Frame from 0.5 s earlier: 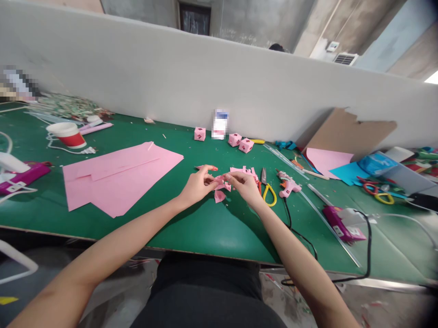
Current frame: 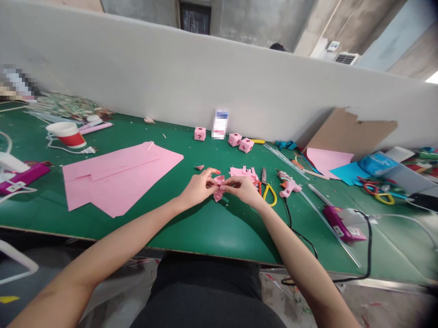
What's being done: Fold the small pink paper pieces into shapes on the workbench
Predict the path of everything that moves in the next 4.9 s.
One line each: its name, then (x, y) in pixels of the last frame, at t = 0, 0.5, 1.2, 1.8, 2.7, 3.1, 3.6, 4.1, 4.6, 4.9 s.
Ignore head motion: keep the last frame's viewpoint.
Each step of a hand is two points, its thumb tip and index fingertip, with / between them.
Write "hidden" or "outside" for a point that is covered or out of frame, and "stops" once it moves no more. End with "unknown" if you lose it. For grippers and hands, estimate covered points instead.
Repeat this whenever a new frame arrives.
left hand: (220, 187)/(221, 175) (221, 188)/(222, 176) (218, 179)/(217, 168) (219, 178)/(216, 167) (220, 180)/(218, 172) (219, 180)/(217, 173) (224, 185)/(222, 175) (224, 186)/(221, 174) (224, 187)/(220, 176) (225, 191)/(224, 175)
right hand: (220, 188)/(221, 187) (223, 185)/(225, 189) (222, 177)/(225, 181) (223, 177)/(222, 178) (292, 197)/(287, 195) (293, 199)/(288, 192) (231, 182)/(230, 186) (224, 183)/(225, 188) (222, 186)/(223, 189) (225, 184)/(227, 187)

